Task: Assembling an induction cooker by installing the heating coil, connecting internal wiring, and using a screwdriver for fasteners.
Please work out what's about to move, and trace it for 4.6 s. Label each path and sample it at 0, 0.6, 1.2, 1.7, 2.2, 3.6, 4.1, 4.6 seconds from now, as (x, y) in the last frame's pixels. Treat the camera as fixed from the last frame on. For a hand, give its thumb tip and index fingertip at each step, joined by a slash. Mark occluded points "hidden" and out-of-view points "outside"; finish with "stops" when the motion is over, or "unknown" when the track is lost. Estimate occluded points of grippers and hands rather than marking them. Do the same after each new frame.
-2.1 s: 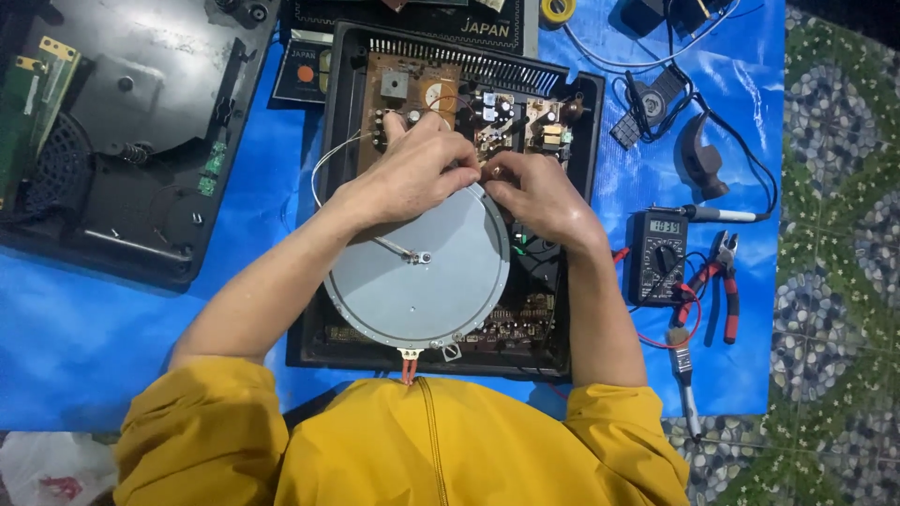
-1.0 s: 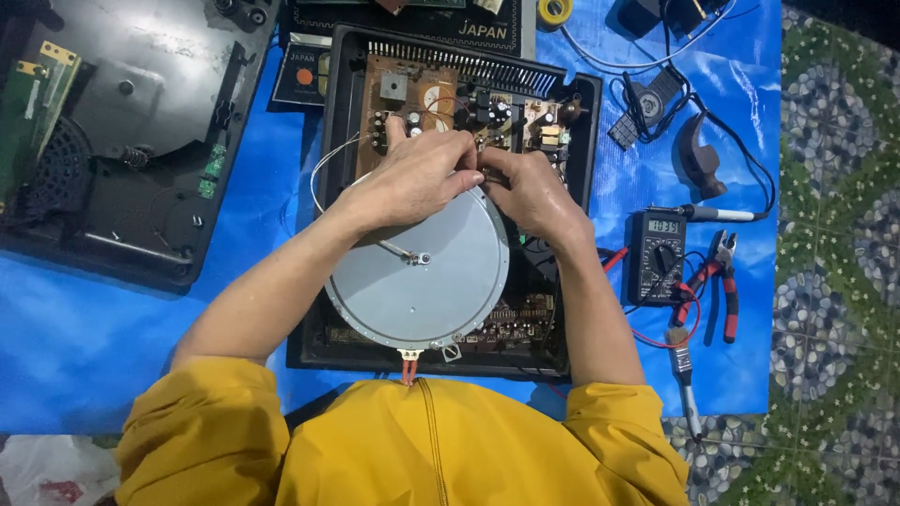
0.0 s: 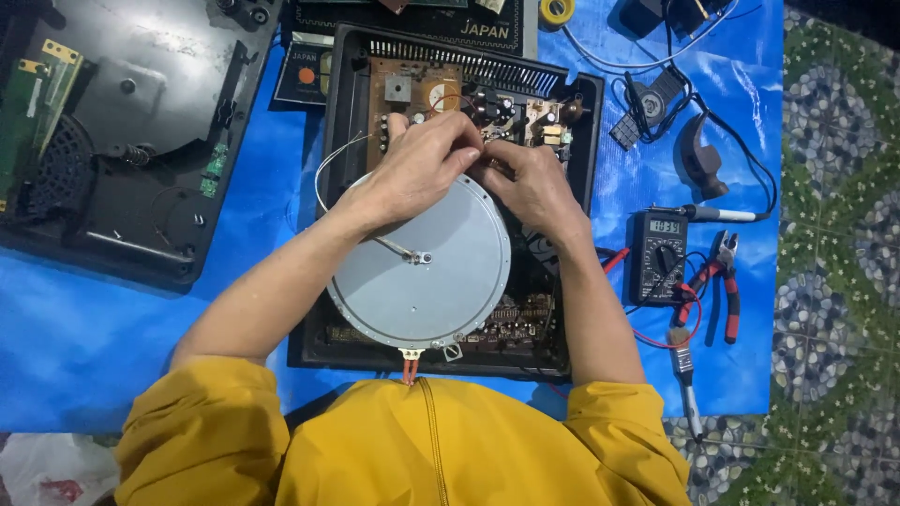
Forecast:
small metal mounting bracket: hidden hidden hidden hidden hidden (496, 140) (491, 145) (480, 174)
screwdriver with brass-capped handle: hidden hidden hidden hidden hidden (537, 140) (538, 140) (515, 160)
left hand: (477, 153)/(477, 151) (497, 177)/(466, 181) (490, 178)/(464, 187) (493, 171)/(464, 183) (497, 184)/(463, 198) (481, 138)/(498, 152) (473, 149)/(480, 138) (462, 159)/(473, 158)
right hand: (487, 173)/(476, 169) (499, 185)/(490, 152) (506, 176)/(496, 150) (518, 165)/(510, 141) (518, 164)/(509, 141) (511, 156)/(510, 151) (509, 152)/(513, 150) (495, 175)/(497, 180)

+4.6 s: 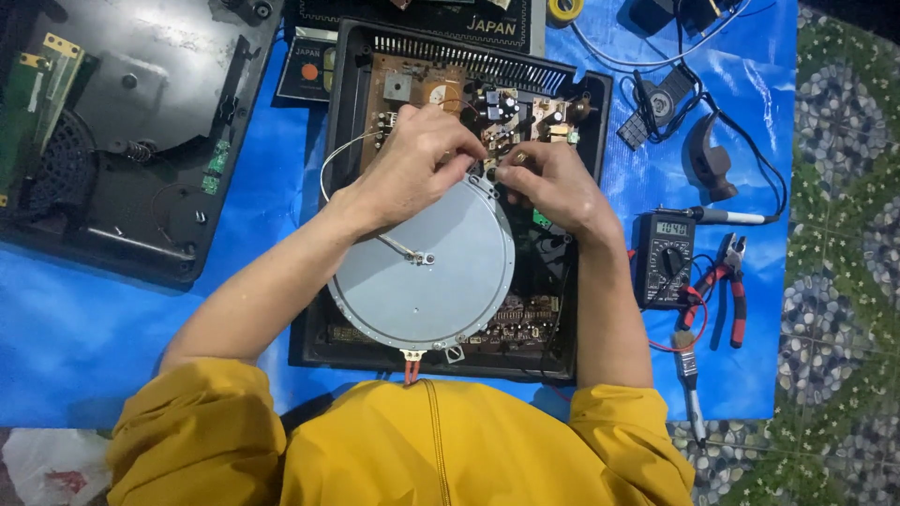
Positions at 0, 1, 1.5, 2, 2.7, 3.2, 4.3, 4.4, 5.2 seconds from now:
screwdriver with brass-capped handle: (522, 159) hidden hidden hidden hidden hidden (587, 292) (587, 292) (560, 323)
left hand: (469, 158)/(480, 157) (470, 170)/(472, 172) (470, 171)/(472, 175) (470, 174)/(467, 178) (468, 175)/(469, 177) (465, 175)/(467, 179) (469, 177)/(476, 178) stops
right hand: (502, 174)/(503, 179) (497, 176)/(501, 188) (495, 175)/(500, 189) (493, 175)/(496, 183) (492, 178)/(497, 181) (491, 177)/(496, 179) (578, 292)/(578, 280) (578, 293)/(578, 281) (550, 303)/(551, 297)

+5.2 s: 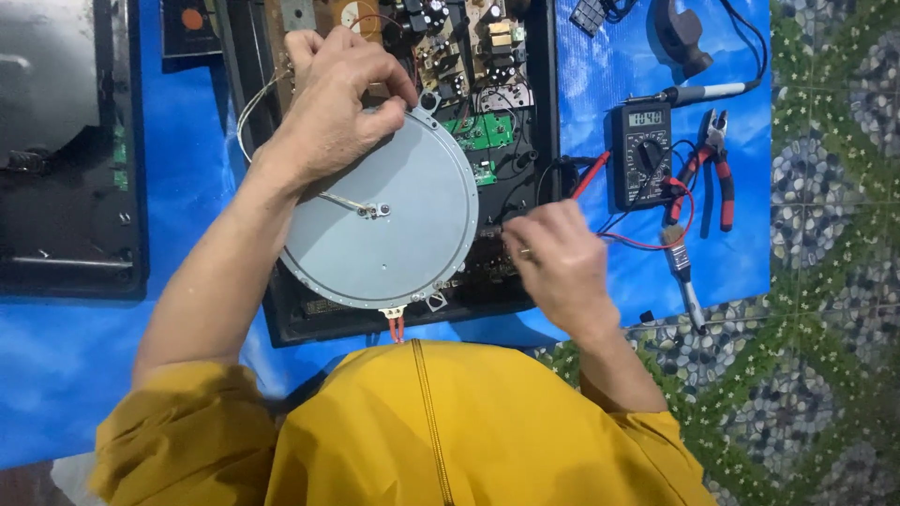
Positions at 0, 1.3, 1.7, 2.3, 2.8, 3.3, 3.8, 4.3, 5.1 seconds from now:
screwdriver with brass-capped handle: (526, 253) (568, 222) (569, 215) (527, 196) (456, 114) (447, 105) (441, 90) (442, 111) hidden
right hand: (513, 234)/(511, 228) (499, 235)/(495, 225) (500, 238)/(498, 223) (487, 192)/(493, 182) (418, 129)/(421, 118) (415, 127)/(419, 118) (415, 119)/(424, 104) (419, 122)/(415, 110) (458, 110)/(453, 80)

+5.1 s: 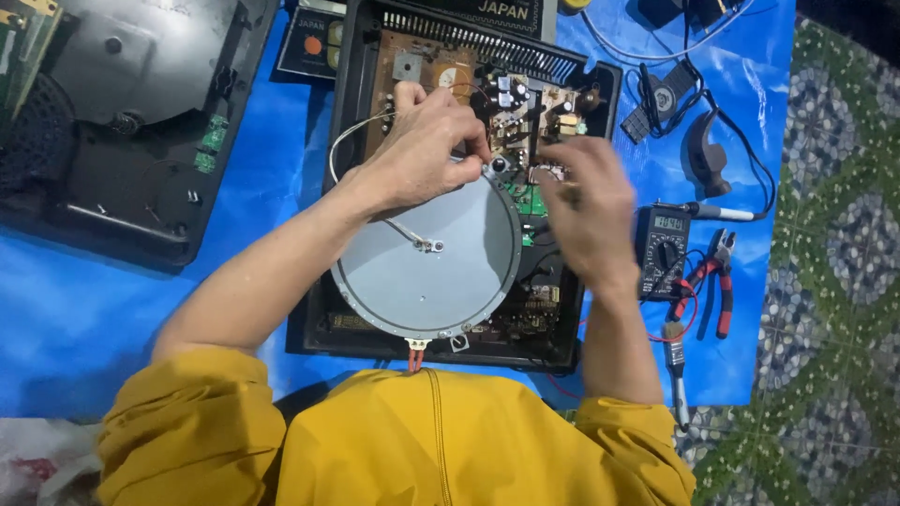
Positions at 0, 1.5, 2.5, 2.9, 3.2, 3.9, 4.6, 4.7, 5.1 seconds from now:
screwdriver with brass-capped handle: hidden (574, 282) (578, 288) (580, 285) (579, 286) (598, 290) (578, 216) (571, 196) (551, 177)
right hand: (537, 173)/(542, 149) (568, 279)/(573, 266) (572, 281)/(577, 277) (574, 281)/(578, 271) (571, 280)/(573, 265) (581, 279)/(586, 271) (543, 224)/(540, 213) (538, 209)/(532, 200) (514, 203)/(512, 192)

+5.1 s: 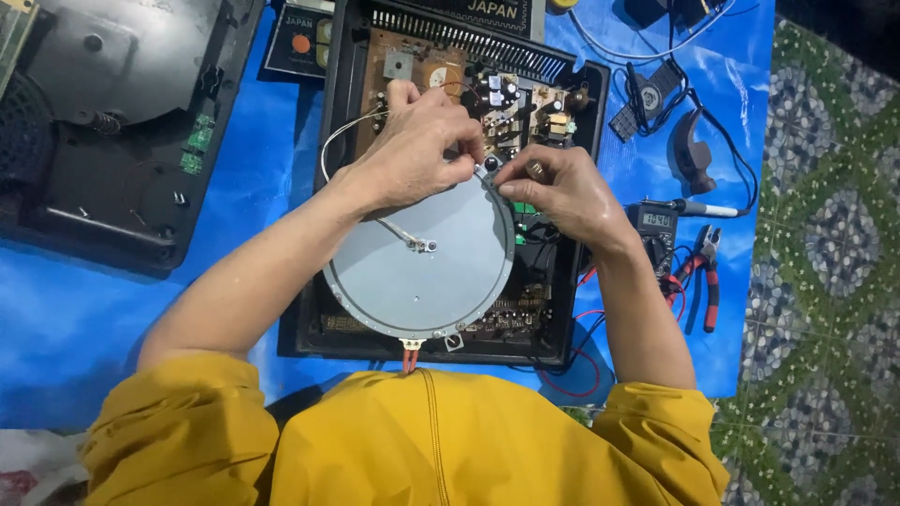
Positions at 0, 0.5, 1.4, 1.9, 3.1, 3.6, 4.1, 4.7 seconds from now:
screwdriver with brass-capped handle: (537, 169) (530, 165) (523, 162) (520, 167) (629, 143) (580, 146) (567, 147) (543, 160)
right hand: (501, 196)/(499, 185) (499, 189)/(495, 181) (498, 181)/(505, 173) (498, 184)/(502, 177) (620, 135)/(608, 118) (587, 134)/(580, 108) (563, 134)/(560, 116) (537, 166)/(537, 149)

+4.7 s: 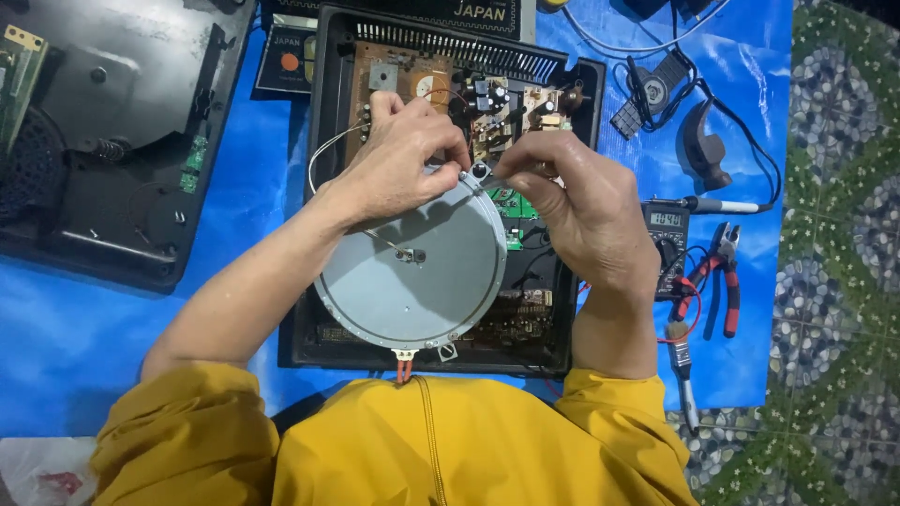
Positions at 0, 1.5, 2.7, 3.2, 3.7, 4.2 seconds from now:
screwdriver with brass-capped handle: (515, 173) (507, 172) (495, 183) (514, 173) stops
right hand: (509, 180)/(507, 162) (512, 187)/(497, 150) (503, 185)/(499, 168) (507, 169)/(518, 144) (516, 178)/(517, 171) (525, 179)/(521, 158)

